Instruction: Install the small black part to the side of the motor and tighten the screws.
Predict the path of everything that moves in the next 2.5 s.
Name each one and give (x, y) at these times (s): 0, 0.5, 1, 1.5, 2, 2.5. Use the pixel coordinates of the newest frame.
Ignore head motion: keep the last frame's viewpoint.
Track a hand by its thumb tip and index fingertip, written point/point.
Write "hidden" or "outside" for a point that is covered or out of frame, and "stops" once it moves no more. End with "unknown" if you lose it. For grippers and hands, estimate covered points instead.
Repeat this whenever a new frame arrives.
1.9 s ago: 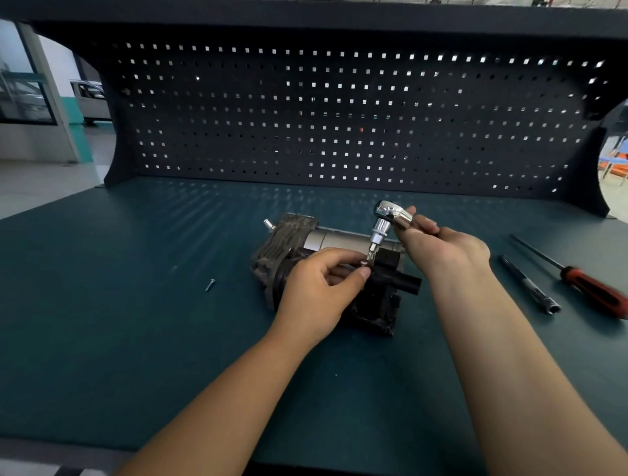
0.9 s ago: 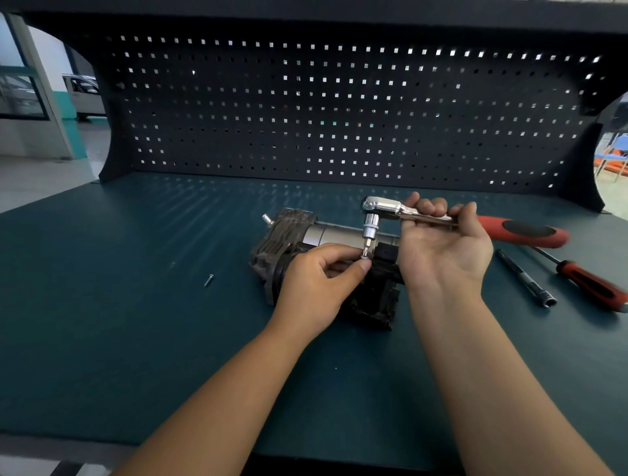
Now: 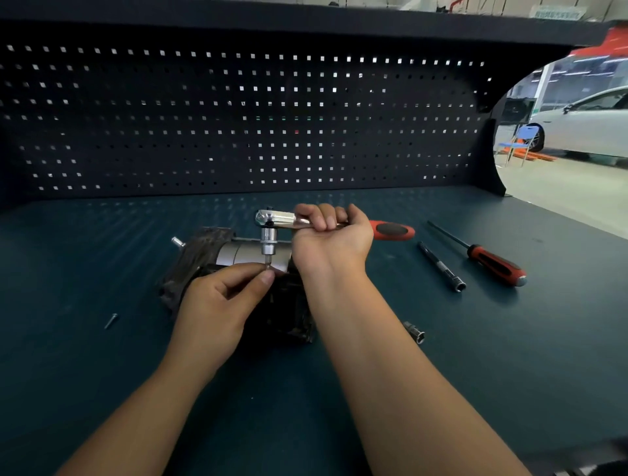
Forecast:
ratchet wrench with red handle: (336, 225) (317, 216) (352, 224) (376, 243) (357, 250) (371, 228)
left hand: (272, 271)/(288, 270) (268, 273)/(281, 263) (273, 283)/(285, 276) (274, 284)/(276, 267) (267, 276)/(282, 265) (275, 233)/(284, 246)
right hand: (339, 203)/(341, 216) (317, 191)/(318, 205) (347, 196)/(341, 213) (360, 204)/(343, 230) (313, 220)/(292, 235) (357, 190)/(328, 208)

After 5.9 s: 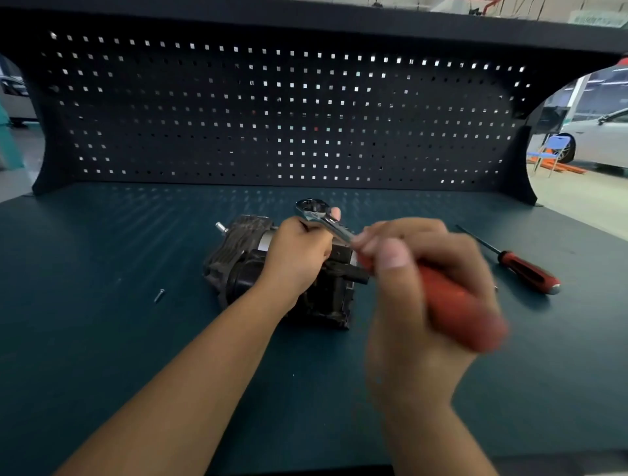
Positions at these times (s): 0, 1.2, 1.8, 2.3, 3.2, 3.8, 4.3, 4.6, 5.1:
ratchet wrench with red handle: (378, 260) (395, 240) (411, 246) (388, 211) (395, 217) (420, 223) (406, 261) (398, 221) (409, 268)
left hand: (336, 211)/(332, 244) (345, 223)/(352, 251) (333, 224)/(340, 256) (343, 219)/(368, 259) (324, 232)/(335, 229) (335, 225)/(351, 236) (336, 227)/(351, 232) (334, 226)/(352, 235) (337, 241)/(336, 225)
right hand: (375, 243)/(378, 261) (405, 214)/(438, 210) (449, 212)/(452, 242) (429, 179)/(376, 195) (390, 192)/(377, 208) (390, 188)/(373, 205) (369, 216)/(354, 219) (385, 202)/(378, 213) (370, 221)/(354, 221)

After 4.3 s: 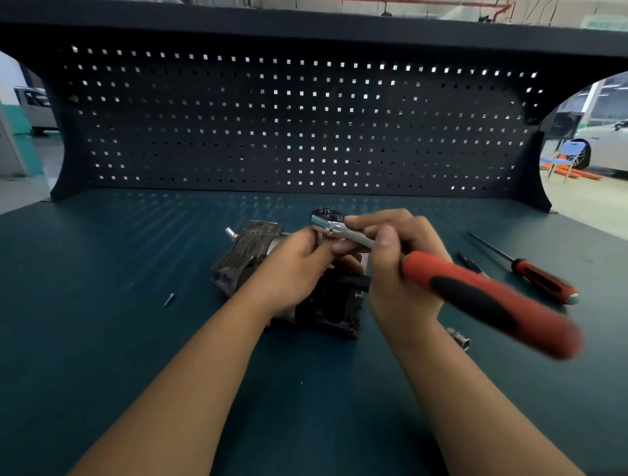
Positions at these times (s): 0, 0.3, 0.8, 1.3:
ratchet wrench with red handle: (417, 267) (408, 227) (420, 274) (414, 229)
left hand: (345, 232)/(361, 237) (343, 231)/(361, 241) (346, 246)/(345, 230) (342, 237)/(352, 230)
right hand: (379, 221)/(364, 224) (395, 207)/(388, 219) (380, 226)/(364, 226) (395, 202)/(393, 220)

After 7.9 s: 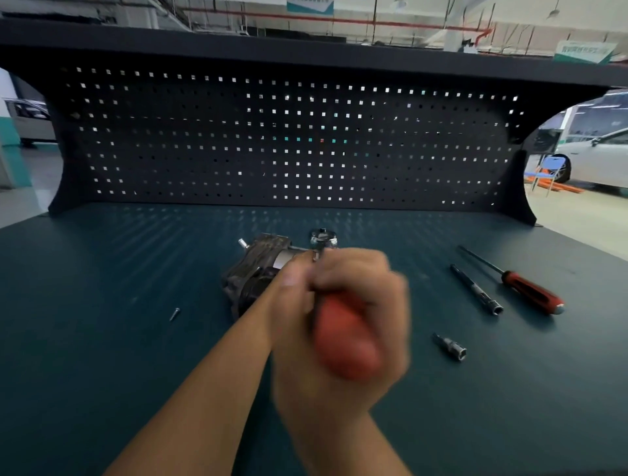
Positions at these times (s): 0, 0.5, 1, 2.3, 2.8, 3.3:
ratchet wrench with red handle: hidden (224, 261) (400, 239) hidden hidden (398, 270)

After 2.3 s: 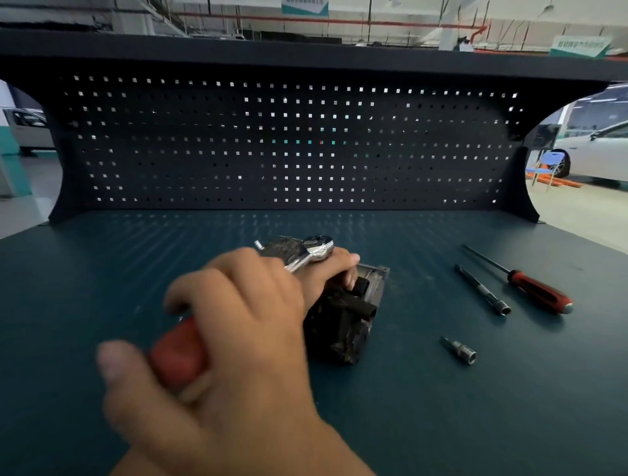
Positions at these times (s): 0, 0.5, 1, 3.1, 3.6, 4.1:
ratchet wrench with red handle: hidden hidden (409, 278) (236, 245) (225, 250) (407, 273)

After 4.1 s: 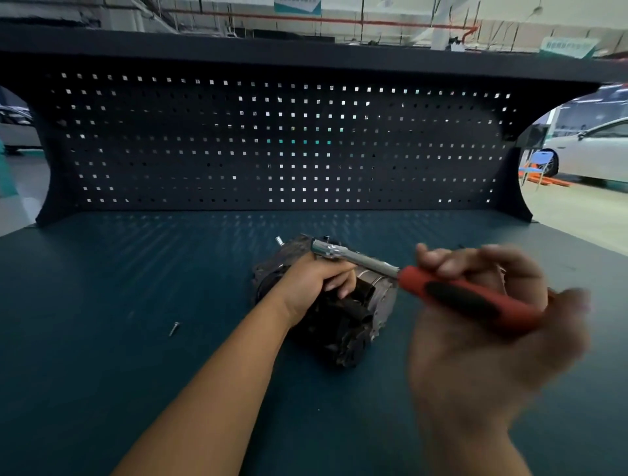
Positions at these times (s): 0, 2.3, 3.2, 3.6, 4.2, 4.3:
ratchet wrench with red handle: (412, 279) (373, 208) (443, 283) stops
small silver screw: (175, 329) (175, 329) (178, 325) (254, 283) hidden hidden
left hand: (357, 261)/(349, 285) (347, 258)/(351, 270) (162, 321)/(162, 320) (246, 278)/(248, 263) (366, 286)/(377, 283) (367, 287)/(379, 282)
right hand: (522, 257)/(456, 248) (401, 142)/(419, 165) (486, 256)/(483, 269) stops

